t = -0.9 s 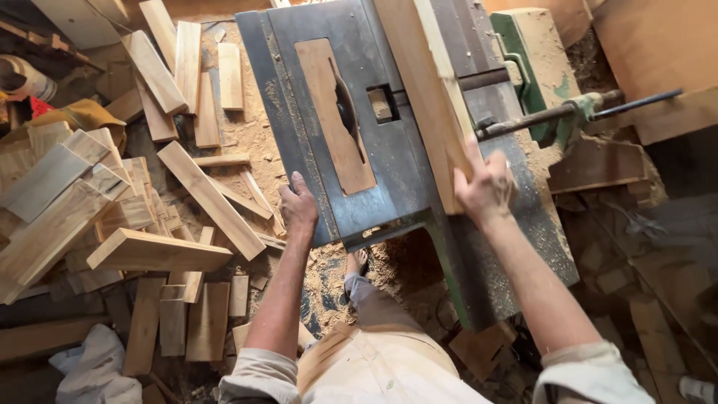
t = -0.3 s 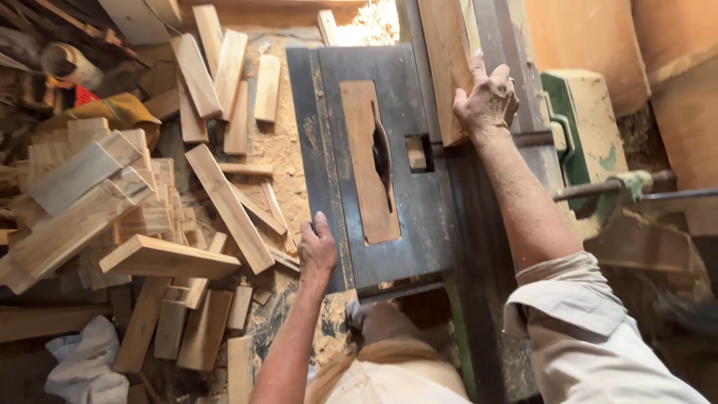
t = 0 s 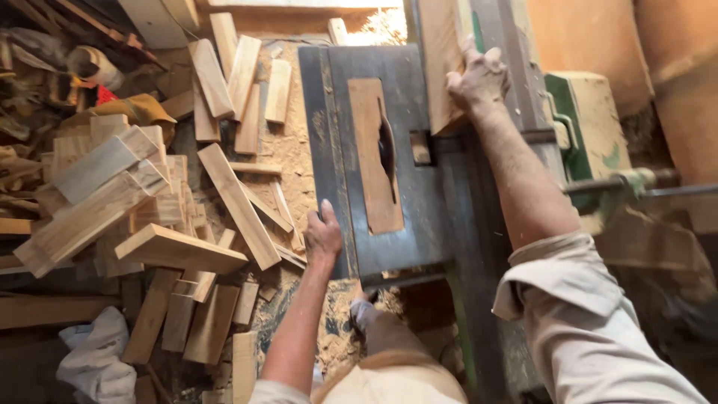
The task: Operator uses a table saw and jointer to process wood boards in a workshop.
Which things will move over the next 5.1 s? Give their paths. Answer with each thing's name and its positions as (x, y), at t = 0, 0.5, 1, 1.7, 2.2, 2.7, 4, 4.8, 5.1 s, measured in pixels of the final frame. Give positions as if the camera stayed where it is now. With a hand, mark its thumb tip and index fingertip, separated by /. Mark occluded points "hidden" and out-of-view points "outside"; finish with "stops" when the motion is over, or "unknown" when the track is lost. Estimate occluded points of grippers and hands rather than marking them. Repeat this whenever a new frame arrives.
long wide wooden board: (444, 45) (466, 228) (501, 305) (491, 234) (481, 206) (469, 155) (437, 43) (481, 307) (495, 314)
left hand: (326, 203)/(319, 215) (408, 299)/(407, 290) (527, 327)/(487, 287) (509, 220)/(475, 194) (512, 234)/(475, 206) (442, 313)/(445, 305) (327, 211)/(316, 216) (510, 335)/(475, 288) (524, 341)/(479, 290)
right hand: (459, 81)/(475, 42) (485, 403)/(506, 372) outside (508, 385)/(537, 351) (496, 342)/(524, 305) (483, 260)/(510, 220) (441, 85)/(471, 43) outside outside

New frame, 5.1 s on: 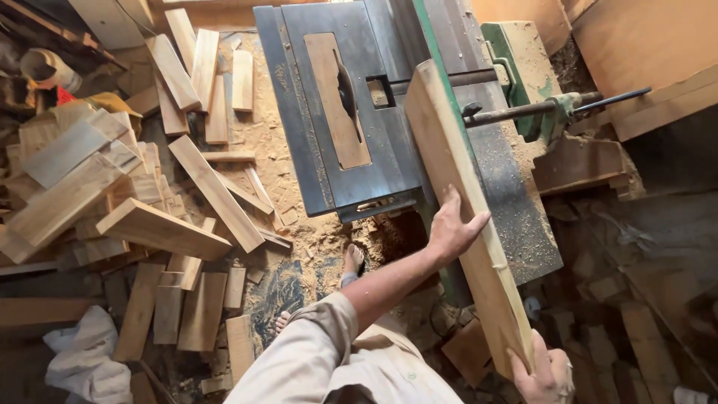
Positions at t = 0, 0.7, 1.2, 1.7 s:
long wide wooden board: (464, 204) (455, 172) (450, 152) (440, 128)
left hand: (488, 213)/(447, 185) (483, 181)/(445, 156) (469, 150)/(433, 128) (461, 116)/(426, 98)
right hand: (512, 355)/(531, 334) (497, 321)/(519, 280) (486, 285)/(504, 242) (475, 249)/(493, 208)

